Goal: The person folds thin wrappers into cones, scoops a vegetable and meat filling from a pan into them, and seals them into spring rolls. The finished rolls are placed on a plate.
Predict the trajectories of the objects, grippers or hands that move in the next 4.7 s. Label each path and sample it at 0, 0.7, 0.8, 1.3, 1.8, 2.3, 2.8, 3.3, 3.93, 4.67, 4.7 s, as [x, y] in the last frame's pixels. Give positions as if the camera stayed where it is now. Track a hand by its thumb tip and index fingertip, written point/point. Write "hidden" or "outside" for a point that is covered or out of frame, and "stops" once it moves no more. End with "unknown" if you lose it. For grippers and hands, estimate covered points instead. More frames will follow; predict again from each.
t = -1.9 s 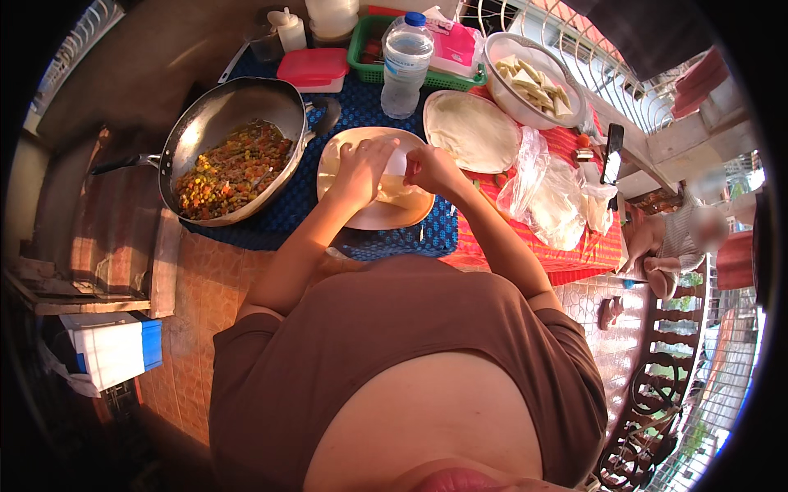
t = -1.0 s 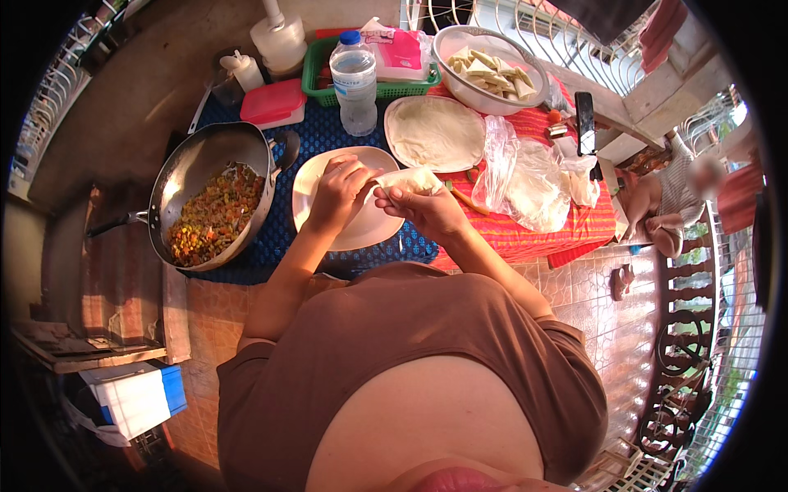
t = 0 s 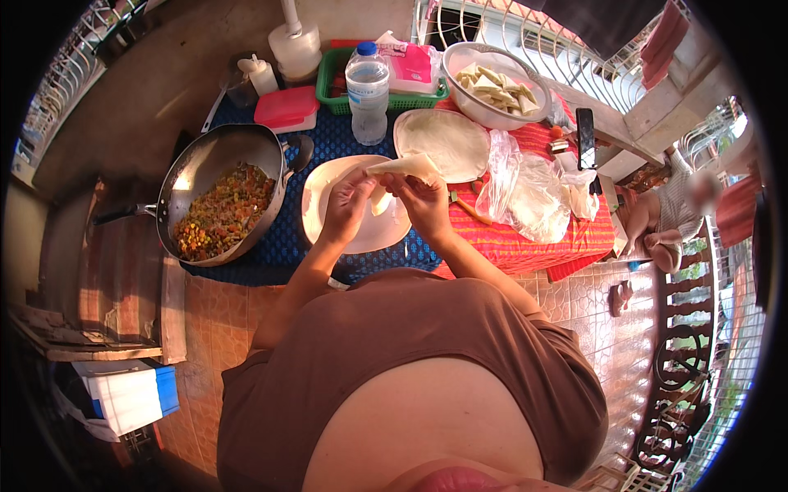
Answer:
thin pale pastry wrapper: [405, 167] [383, 174] [382, 174] [366, 170] [357, 180] [342, 188] [331, 184] [343, 203] [297, 243] [173, 232] [175, 231]
small metal spoon: hidden hidden hidden hidden hidden hidden hidden hidden [242, 222] [256, 216] [262, 214]
left hand: [371, 177]/[385, 173] [355, 167]/[370, 154] [352, 168]/[368, 153] [336, 171]/[355, 156] [325, 181]/[346, 166] [307, 185]/[334, 171] [299, 178]/[322, 169] [312, 192]/[328, 183] [246, 218]/[274, 188] [135, 218]/[144, 196] [137, 215]/[147, 194]
right hand: [390, 180]/[388, 169] [384, 183]/[373, 171] [381, 185]/[373, 170] [377, 179]/[367, 169] [368, 190]/[351, 177] [355, 200]/[335, 192] [349, 201]/[349, 182] [352, 214]/[343, 200] [305, 232]/[285, 224] [278, 211]/[273, 205] [285, 210]/[280, 206]

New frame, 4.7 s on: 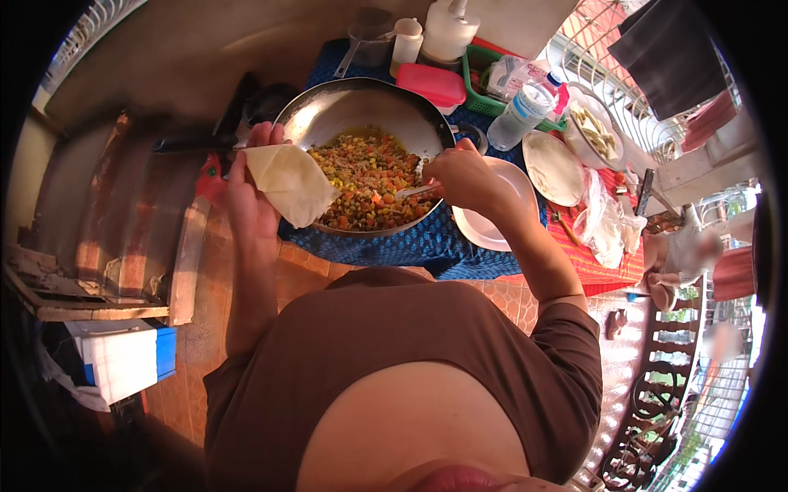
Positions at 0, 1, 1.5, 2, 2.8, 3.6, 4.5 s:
thin pale pastry wrapper: [292, 182] [301, 174] [313, 170] [309, 167] [335, 160] [362, 168] [369, 177]
small metal spoon: [414, 191] [408, 150] [409, 188] [421, 193] [399, 146] [364, 144] [377, 143]
left hand: [236, 149]/[256, 125] [252, 139]/[275, 116] [263, 136]/[287, 114] [259, 143]/[280, 120] [287, 140]/[309, 122] [324, 148]/[329, 139] [326, 141]/[342, 138]
right hand: [438, 193]/[432, 187] [441, 138]/[424, 141] [446, 201]/[436, 197] [441, 190]/[430, 189] [427, 150]/[415, 145] [400, 161]/[375, 143] [430, 165]/[409, 148]

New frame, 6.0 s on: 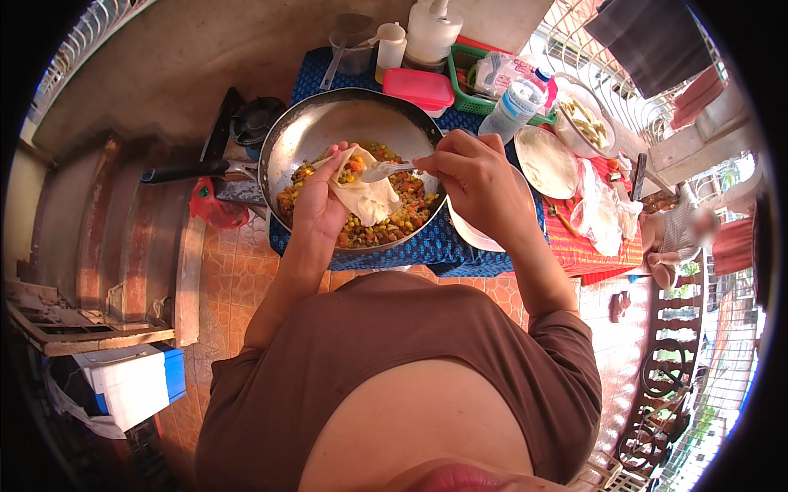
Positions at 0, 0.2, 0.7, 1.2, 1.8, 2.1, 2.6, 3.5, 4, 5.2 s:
thin pale pastry wrapper: [363, 187] [363, 188] [371, 192] [369, 187] [350, 175] [350, 174] [364, 183] [366, 185] [358, 181] [512, 206]
small metal spoon: [390, 169] [398, 166] [387, 159] [384, 151] [408, 160] [401, 207] [389, 159] [393, 146] [396, 143] hidden
left hand: [338, 153]/[337, 147] [339, 153]/[340, 146] [354, 154]/[354, 143] [349, 149]/[350, 141] [327, 144]/[324, 135] [324, 141]/[330, 134] [340, 148]/[344, 139] [346, 149]/[353, 140] [334, 148]/[340, 139] [517, 197]/[515, 182]
right hand: [442, 173]/[425, 164] [448, 168]/[437, 160] [437, 151]/[424, 148] [437, 147]/[420, 143] [452, 160]/[439, 154] [433, 200]/[419, 203] [443, 157]/[428, 153] [439, 144]/[425, 140] [444, 143]/[431, 137] [530, 192]/[519, 197]

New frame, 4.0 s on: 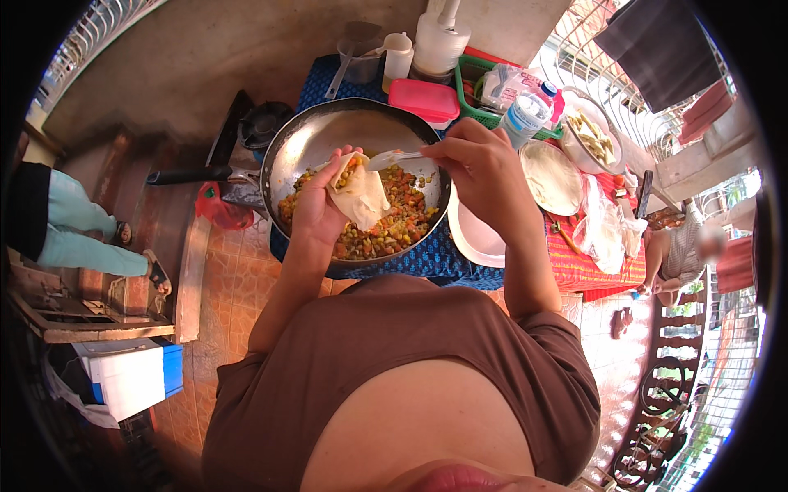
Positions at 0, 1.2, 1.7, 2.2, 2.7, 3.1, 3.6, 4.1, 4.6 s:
thin pale pastry wrapper: [358, 192] [513, 222] [511, 230] [505, 212] [505, 218] [507, 214] [512, 225] [540, 218] [545, 225]
left hand: [336, 158]/[343, 149] [519, 212]/[518, 198] [515, 222]/[517, 202] [499, 219]/[498, 218] [497, 221]/[500, 219] [506, 219]/[505, 218] [507, 216]/[513, 204] [518, 223]/[536, 197] [528, 234]/[532, 209]
right hand: [444, 158]/[431, 151] [533, 208]/[521, 213] [522, 224]/[513, 221] [519, 216]/[509, 214] [517, 222]/[508, 218] [521, 220]/[509, 218] [522, 211]/[515, 204] [550, 230]/[550, 183] [556, 237]/[563, 190]

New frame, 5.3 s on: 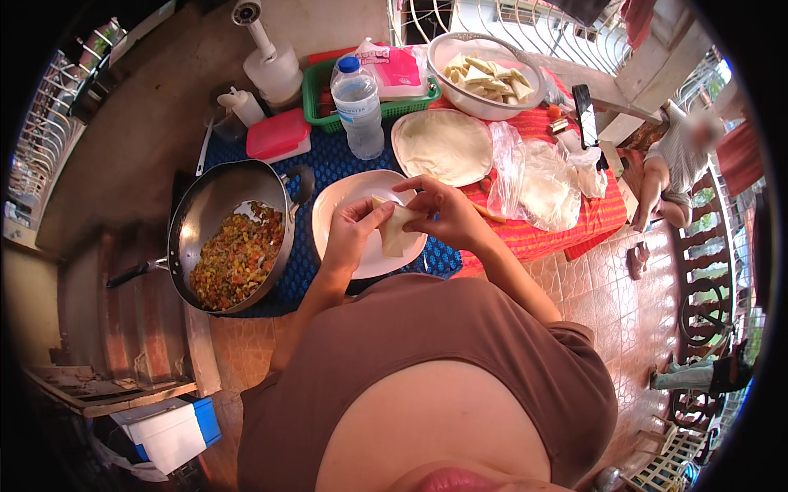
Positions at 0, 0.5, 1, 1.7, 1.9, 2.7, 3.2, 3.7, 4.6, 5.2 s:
thin pale pastry wrapper: [394, 224] [393, 222] [393, 212] [393, 199] [394, 197] [402, 207] [401, 205] [407, 197] [406, 198] [382, 204]
left hand: [385, 205]/[393, 207] [378, 190]/[387, 193] [399, 214]/[385, 185] [395, 202]/[369, 169] [401, 208]/[369, 166] [391, 209]/[396, 198] [391, 207]/[394, 203] [399, 211]/[397, 201] [399, 220]/[394, 219] [373, 193]/[381, 196]
right hand: [413, 229]/[398, 191] [406, 228]/[395, 190] [404, 223]/[396, 184] [409, 201]/[393, 185] [404, 206]/[390, 192] [403, 205]/[390, 198] [399, 201]/[387, 192] [399, 197]/[397, 189] [399, 212]/[394, 183] [385, 226]/[371, 181]

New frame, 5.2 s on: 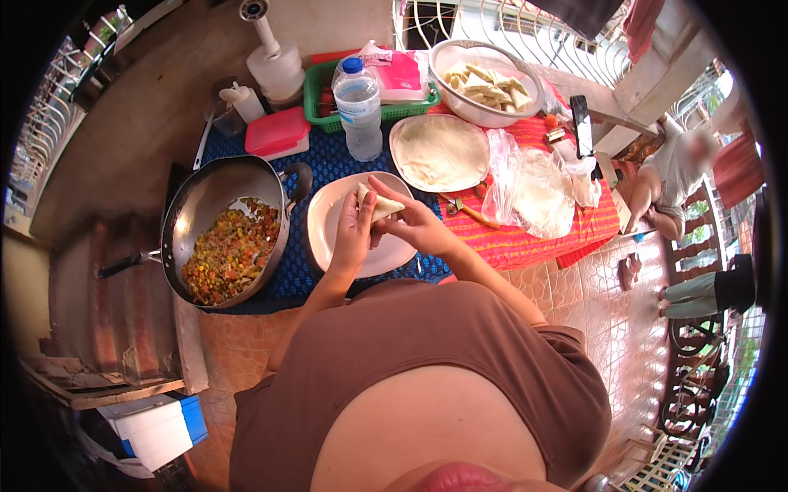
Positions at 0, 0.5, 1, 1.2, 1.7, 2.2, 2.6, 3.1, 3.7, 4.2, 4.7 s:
thin pale pastry wrapper: [379, 204] [388, 204] [390, 202] [388, 204] [383, 208] [381, 214] [385, 205] [369, 204] [384, 207] [473, 113] [510, 93]
left hand: [370, 193]/[378, 197] [386, 195]/[391, 192] [378, 190]/[388, 194] [382, 193]/[387, 195] [389, 206]/[381, 200] [379, 200]/[382, 200] [394, 223]/[375, 186] [357, 189]/[371, 189] [394, 218]/[370, 180] [377, 230]/[358, 190] [369, 229]/[364, 204]
right hand: [381, 227]/[369, 181] [388, 223]/[375, 187] [393, 213]/[377, 183] [393, 212]/[377, 188] [397, 218]/[392, 181] [397, 214]/[391, 192] [394, 204]/[395, 182] [408, 188]/[396, 171] [403, 205]/[398, 187] [492, 112]/[486, 98] [519, 93]/[517, 91]

